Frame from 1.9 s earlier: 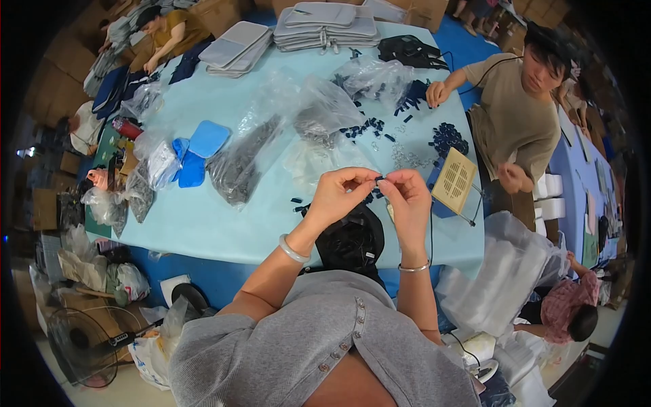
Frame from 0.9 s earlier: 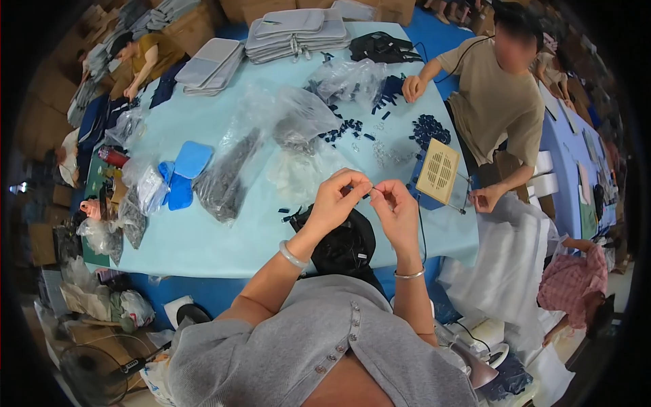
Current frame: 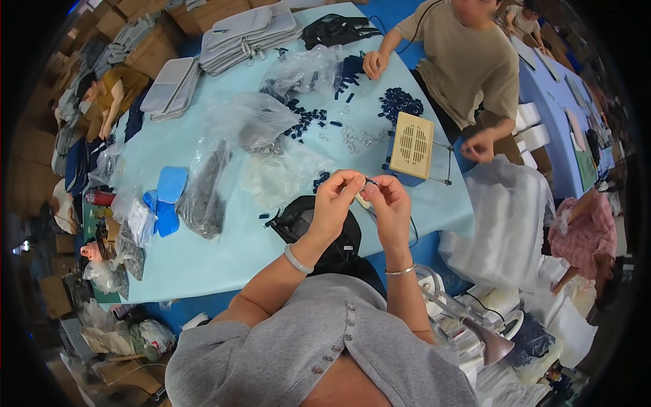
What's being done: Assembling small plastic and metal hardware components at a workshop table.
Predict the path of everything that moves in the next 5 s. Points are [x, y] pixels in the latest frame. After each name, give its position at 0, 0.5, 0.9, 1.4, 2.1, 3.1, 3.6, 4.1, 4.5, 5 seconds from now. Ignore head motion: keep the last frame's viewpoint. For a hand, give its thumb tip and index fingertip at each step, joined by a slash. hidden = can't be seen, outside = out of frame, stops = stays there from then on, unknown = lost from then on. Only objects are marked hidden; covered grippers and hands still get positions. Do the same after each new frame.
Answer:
navy fabric tab with metal ring: [368, 181] [387, 183] [398, 184] [407, 188] [454, 179] [453, 178] [453, 181] [455, 180] [428, 182] [410, 177]
left hand: [360, 180]/[363, 180] [380, 184]/[382, 184] [391, 182]/[393, 183] [400, 187]/[401, 184] [376, 202]/[379, 201] [380, 203]/[385, 202] [381, 204]/[385, 202] [382, 202]/[386, 200] [419, 187]/[419, 178] [394, 173]/[399, 168]
right hand: [369, 186]/[371, 183] [389, 188]/[387, 188] [399, 187]/[398, 187] [409, 189]/[409, 189] [456, 180]/[459, 179] [454, 180]/[457, 178] [456, 182]/[458, 180] [457, 181]/[459, 178] [434, 180]/[430, 179] [417, 178]/[414, 177]

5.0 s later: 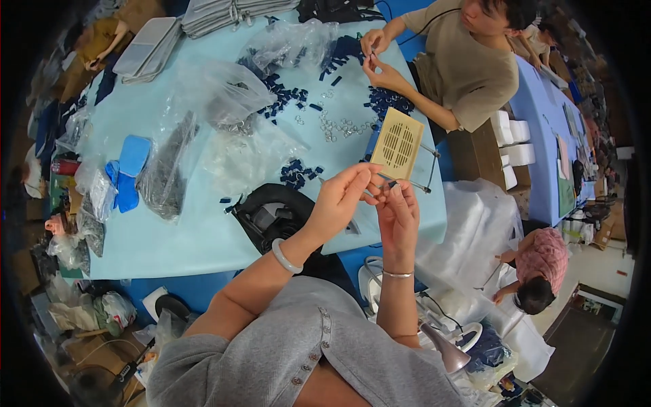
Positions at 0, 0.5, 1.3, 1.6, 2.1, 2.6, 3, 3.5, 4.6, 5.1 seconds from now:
navy fabric tab with metal ring: [391, 184] [365, 184] [307, 174] hidden hidden hidden hidden hidden hidden hidden
small navy fabric tab: hidden hidden hidden hidden [307, 108] [284, 149] [294, 167] [302, 173] [307, 166] [299, 177]
left hand: [375, 179]/[381, 174] [353, 179]/[355, 180] [278, 185]/[281, 176] [267, 195]/[273, 191] [267, 204]/[273, 202] [272, 160]/[272, 146] [290, 174]/[289, 160] [294, 179]/[292, 167] [299, 175]/[300, 168] [293, 175]/[292, 169]
right hand: [399, 188]/[395, 185] [371, 192]/[370, 189] [312, 176]/[316, 175] [310, 135]/[311, 134] [307, 109]/[311, 107] [294, 152]/[291, 145] [302, 171]/[302, 162] [310, 182]/[308, 168] [315, 175]/[316, 157] [306, 179]/[320, 174]

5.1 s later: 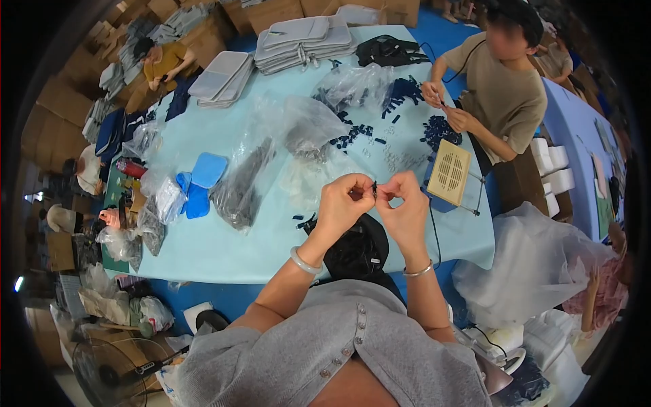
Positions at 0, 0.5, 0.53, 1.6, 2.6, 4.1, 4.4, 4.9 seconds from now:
small navy fabric tab: [374, 189] [376, 183] [377, 183] [379, 170] [365, 180] [370, 178] [368, 178] [375, 187]
small silver metal ring: hidden hidden hidden [372, 186] [373, 181] [380, 182] [385, 184] [383, 188]
left hand: [369, 189]/[368, 184] [372, 186]/[373, 186] [372, 186]/[372, 186] [367, 172]/[370, 168] [354, 177]/[357, 174] [366, 191]/[368, 183] [363, 185]/[366, 179] [366, 191]/[372, 188]
right hand: [380, 191]/[392, 186] [382, 187]/[383, 177] [382, 187]/[383, 177] [385, 177]/[391, 166] [373, 187]/[372, 174] [388, 182]/[385, 171] [385, 189]/[384, 174] [391, 186]/[385, 177]

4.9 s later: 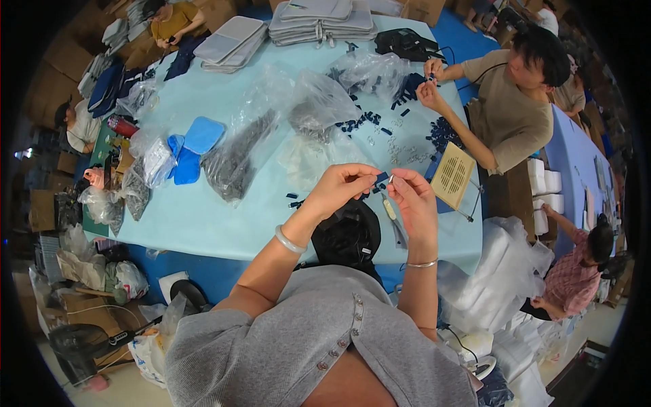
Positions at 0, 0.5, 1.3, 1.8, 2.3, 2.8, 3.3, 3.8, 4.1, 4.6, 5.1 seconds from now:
small navy fabric tab: [382, 177] [383, 188] [383, 185] [385, 184] [380, 183] [386, 181] [393, 185] [411, 191] [428, 198] [482, 224] [476, 212]
small silver metal ring: [391, 179] [388, 187] [392, 182] [388, 184] [383, 184] [391, 183] [398, 188] [416, 195] [432, 203] hidden hidden
left hand: [373, 179]/[379, 177] [375, 189]/[380, 188] [374, 187]/[384, 179] [377, 190]/[378, 182] [374, 188]/[372, 180] [378, 181]/[378, 177] [386, 184]/[387, 181] [401, 188]/[402, 188] [419, 194]/[422, 194] [407, 213]/[410, 215] [396, 213]/[399, 216]
right hand: [399, 179]/[394, 169] [394, 184]/[389, 175] [398, 182]/[395, 176] [390, 187]/[394, 178] [385, 187]/[393, 179] [387, 184]/[393, 179] [394, 191]/[397, 189] [411, 195]/[413, 191] [425, 202]/[426, 201] [484, 225]/[484, 228] [477, 213]/[480, 213]

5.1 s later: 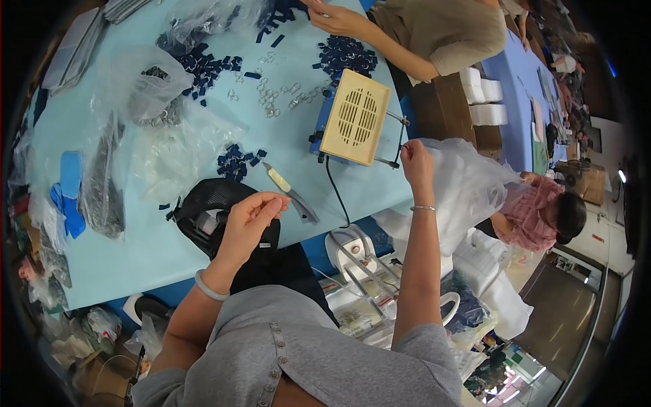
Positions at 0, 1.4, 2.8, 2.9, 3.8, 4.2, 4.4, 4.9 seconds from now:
small navy fabric tab: [402, 147] [400, 145] [315, 174] [313, 174] [242, 176] [243, 157] hidden hidden
small silver metal ring: hidden hidden [312, 186] [310, 185] [239, 184] hidden hidden hidden
right hand: [404, 148]/[407, 148] [403, 147]/[407, 146] [321, 191]/[317, 187] [318, 190]/[315, 187] [253, 174]/[253, 175] [248, 155]/[253, 150] [246, 100]/[248, 98] [241, 72]/[241, 68]

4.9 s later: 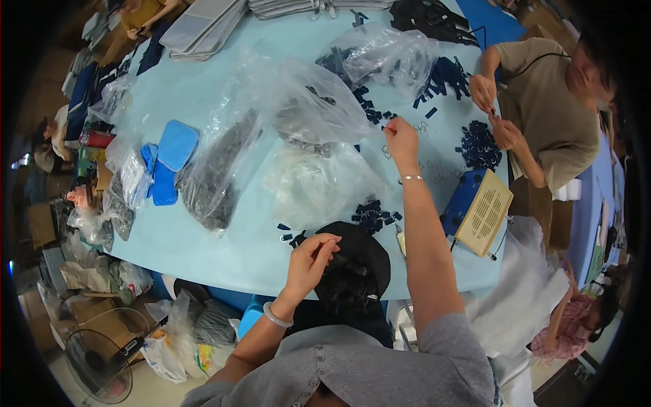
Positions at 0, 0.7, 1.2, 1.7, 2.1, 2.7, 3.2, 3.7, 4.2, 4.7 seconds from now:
small navy fabric tab: [386, 128] [396, 218] [415, 242] [422, 256] [425, 259] [424, 258] [421, 251] [424, 245] [418, 246] [416, 250]
left hand: [330, 243]/[335, 237] [384, 224]/[388, 210] [401, 251]/[407, 235] [412, 263]/[423, 248] [415, 266]/[425, 254] [415, 262]/[415, 256] [413, 257]/[410, 252] [411, 254]/[418, 243] [407, 249]/[410, 247] [406, 258]/[410, 250]
right hand: [388, 128]/[389, 124] [402, 230]/[400, 214] [420, 251]/[416, 235] [431, 259]/[430, 256] [438, 262]/[428, 260] [435, 263]/[429, 260] [435, 259]/[426, 253] [424, 257]/[429, 248] [425, 259]/[429, 249] [421, 264]/[425, 252]

